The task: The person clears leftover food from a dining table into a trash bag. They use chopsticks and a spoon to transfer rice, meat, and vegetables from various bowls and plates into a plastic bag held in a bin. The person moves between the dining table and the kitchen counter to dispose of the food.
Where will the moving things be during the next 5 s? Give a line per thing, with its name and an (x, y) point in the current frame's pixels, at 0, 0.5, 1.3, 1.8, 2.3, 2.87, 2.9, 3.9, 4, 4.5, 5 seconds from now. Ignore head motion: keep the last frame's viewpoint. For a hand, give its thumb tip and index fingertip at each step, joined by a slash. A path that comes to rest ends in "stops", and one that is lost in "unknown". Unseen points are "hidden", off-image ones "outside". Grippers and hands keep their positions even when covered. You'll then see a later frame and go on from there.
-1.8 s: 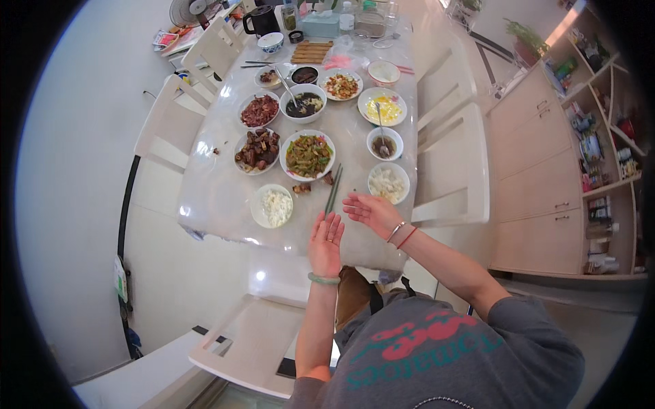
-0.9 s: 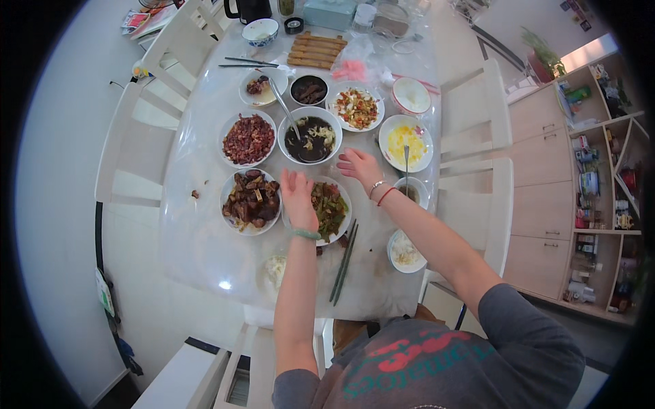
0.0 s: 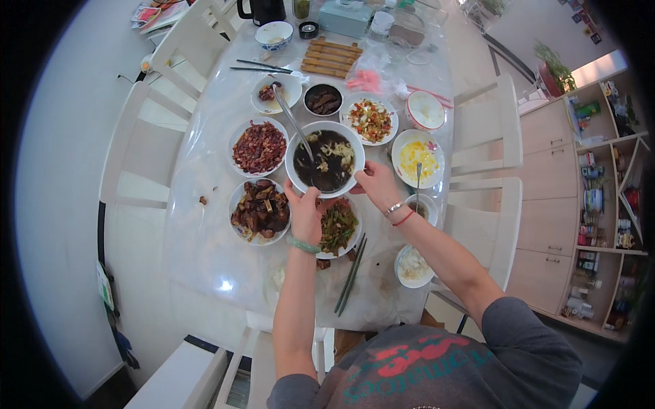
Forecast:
large white soup bowl: (324, 160) (356, 286) outside outside outside outside outside outside outside outside outside
metal ladle: (297, 129) (321, 262) outside outside outside outside outside outside stops
left hand: (318, 191)/(299, 173) (355, 316)/(329, 293) outside outside outside outside outside outside outside outside outside
right hand: (356, 172)/(352, 170) (371, 257)/(376, 230) outside outside outside outside outside outside stops

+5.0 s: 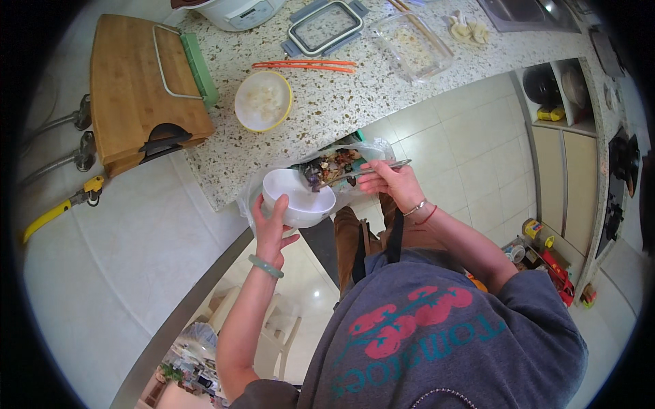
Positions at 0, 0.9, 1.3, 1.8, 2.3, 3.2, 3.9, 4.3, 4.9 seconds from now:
large white soup bowl: (298, 198) (305, 176) (333, 108) (331, 79) stops
metal ladle: (350, 175) (341, 175) (360, 110) (355, 82) stops
small yellow-rimmed bowl: (263, 101) (263, 101) (263, 101) (263, 101) (261, 109) (312, 211) (307, 205) (306, 205) (299, 201)
left hand: (286, 196)/(265, 196) (291, 214)/(283, 187) (324, 140)/(313, 118) (307, 106)/(305, 100) (273, 131)/(268, 117) (287, 213)/(292, 201) (283, 198)/(282, 188) (287, 196)/(278, 185) (291, 193)/(275, 181)
right hand: (373, 161)/(362, 170) (372, 187)/(360, 182) (388, 115)/(377, 111) (380, 90)/(369, 85) (380, 102)/(377, 88) (317, 214)/(312, 204) (298, 216)/(294, 207) (303, 203)/(295, 199) (310, 203)/(305, 197)

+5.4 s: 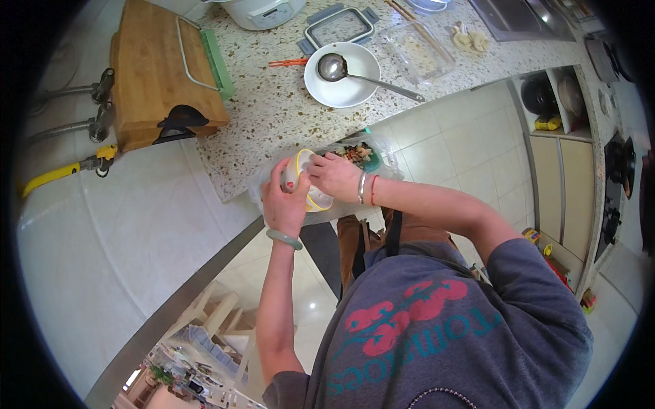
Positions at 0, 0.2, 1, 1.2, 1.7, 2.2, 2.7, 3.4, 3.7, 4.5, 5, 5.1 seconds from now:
small yellow-rimmed bowl: (308, 181) (302, 182) (284, 130) (285, 119) (289, 115) (289, 115) (289, 115) (289, 115) (289, 115) (289, 115) hidden hidden
translucent plastic trash bag: (327, 169) (327, 169) (327, 169) (327, 169) (327, 169) (325, 187) (318, 204) (308, 223) (315, 232) outside hidden hidden
left hand: (305, 176)/(288, 163) (299, 178)/(281, 164) (273, 154)/(275, 139) (279, 138)/(276, 129) (276, 142)/(265, 135) (308, 221)/(303, 206) (305, 235)/(303, 234) (301, 214)/(301, 195) (320, 223)/(317, 223) (240, 392)/(232, 383) (227, 395)/(221, 389) (222, 393)/(217, 387)
right hand: (323, 183)/(319, 178) (339, 171)/(335, 166) (359, 164)/(352, 163) (362, 167)/(355, 165) (355, 167)/(354, 162) (378, 185)/(376, 171) (385, 192)/(393, 187) (336, 197)/(328, 190) (349, 190)/(341, 192) (230, 395)/(234, 397) (215, 395)/(217, 395) (210, 392)/(212, 393)

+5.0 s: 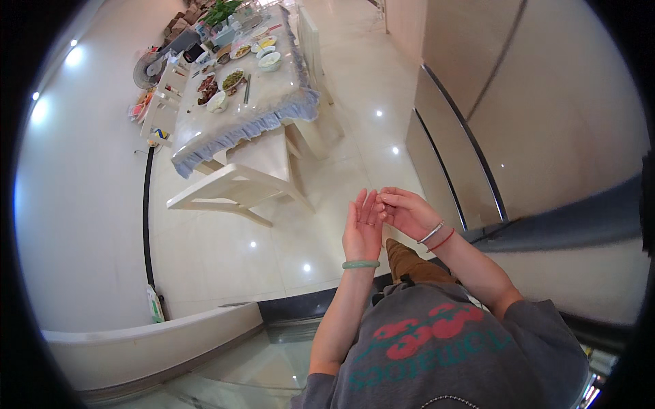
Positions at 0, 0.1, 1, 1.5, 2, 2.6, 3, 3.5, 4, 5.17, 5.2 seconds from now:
white plate for red chopped food: (205, 84) (205, 84) (205, 84) (205, 84) (205, 84) (205, 84) (207, 78) (210, 73) (215, 75) (255, 153) (266, 166)
left hand: (348, 204)/(364, 190) (325, 168)/(340, 157) (228, 57)/(233, 57) (221, 55)/(225, 57) (211, 65)/(211, 71) (199, 72)/(199, 75) (193, 73)/(194, 76) (194, 67)/(195, 69) (200, 67)/(199, 70) (241, 130)/(239, 143) (254, 143)/(252, 156)
right hand: (388, 194)/(381, 194) (358, 152)/(352, 153) (236, 44)/(233, 48) (232, 44)/(230, 47) (234, 56)/(236, 58) (210, 65)/(212, 68) (206, 66)/(207, 68) (208, 56)/(210, 59) (228, 57)/(231, 58) (217, 118)/(225, 127) (224, 130)/(233, 138)

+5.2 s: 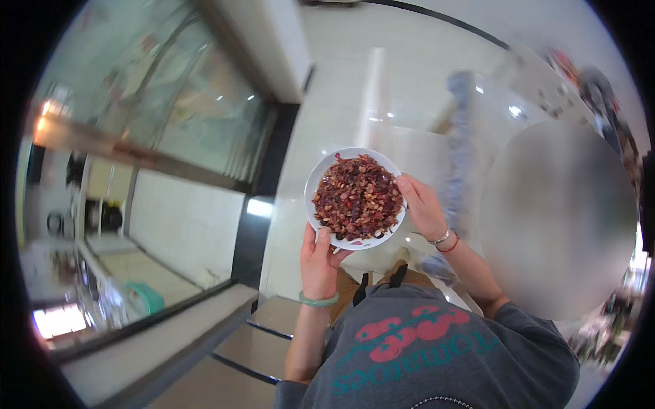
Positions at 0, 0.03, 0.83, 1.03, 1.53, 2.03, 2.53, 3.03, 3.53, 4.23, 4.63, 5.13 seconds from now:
white plate for red chopped food: (356, 198) (328, 207) (140, 298) (133, 300) (130, 313) (143, 311) (146, 303) (148, 313) (144, 307) (143, 311) stops
left hand: (324, 228)/(325, 210) (292, 240)/(294, 222) (136, 316)/(136, 311) (129, 315)/(130, 312) (126, 322)/(128, 322) (137, 319)/(139, 321) (137, 314)/(140, 312) (138, 324)/(142, 323) (136, 320)/(139, 319) (134, 318)/(142, 324) stops
right hand: (400, 180)/(391, 182) (365, 190)/(360, 191) (126, 286)/(131, 290) (118, 289)/(124, 291) (115, 305)/(119, 306) (128, 308)/(133, 309) (133, 304)/(137, 303) (137, 310)/(140, 309) (133, 305)/(135, 304) (135, 313)/(136, 315) stops

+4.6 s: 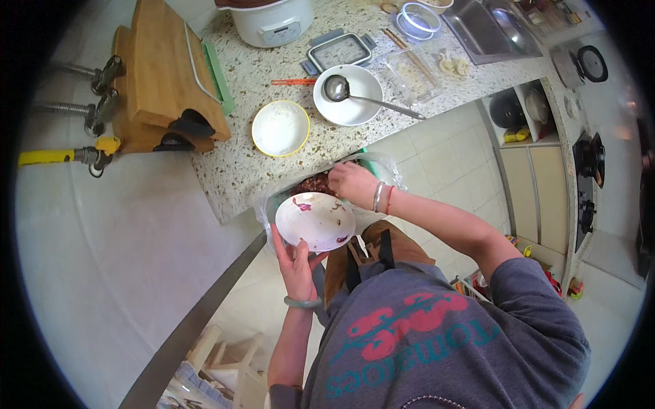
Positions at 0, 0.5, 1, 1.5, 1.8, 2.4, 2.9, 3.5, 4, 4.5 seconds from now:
white plate for red chopped food: (315, 222) (316, 215) (331, 180) (461, 75) (469, 92) (461, 82) (450, 69) (454, 73) (454, 73) hidden
clear rectangular container: (412, 76) (412, 76) (412, 76) (412, 76) (412, 48) (393, 43) (393, 43) (393, 43) hidden hidden
pair of wooden chopsticks: (411, 57) (411, 57) (411, 57) (411, 57) (411, 57) (423, 37) (423, 39) (458, 68) hidden hidden
left hand: (303, 241)/(277, 224) (301, 237)/(275, 218) (300, 217)/(293, 196) (434, 96)/(429, 102) (419, 68)/(423, 75) (438, 40)/(438, 48) (443, 60)/(432, 58) (477, 131)/(478, 113) (318, 377)/(309, 358) outside
right hand: (338, 196)/(335, 192) (341, 190)/(339, 186) (366, 145)/(364, 155) (492, 73)/(486, 80) (495, 83)/(489, 88) (485, 71)/(482, 77) (477, 66)/(473, 71) (494, 81)/(488, 79) (337, 321)/(314, 333) (258, 400)/(262, 403)

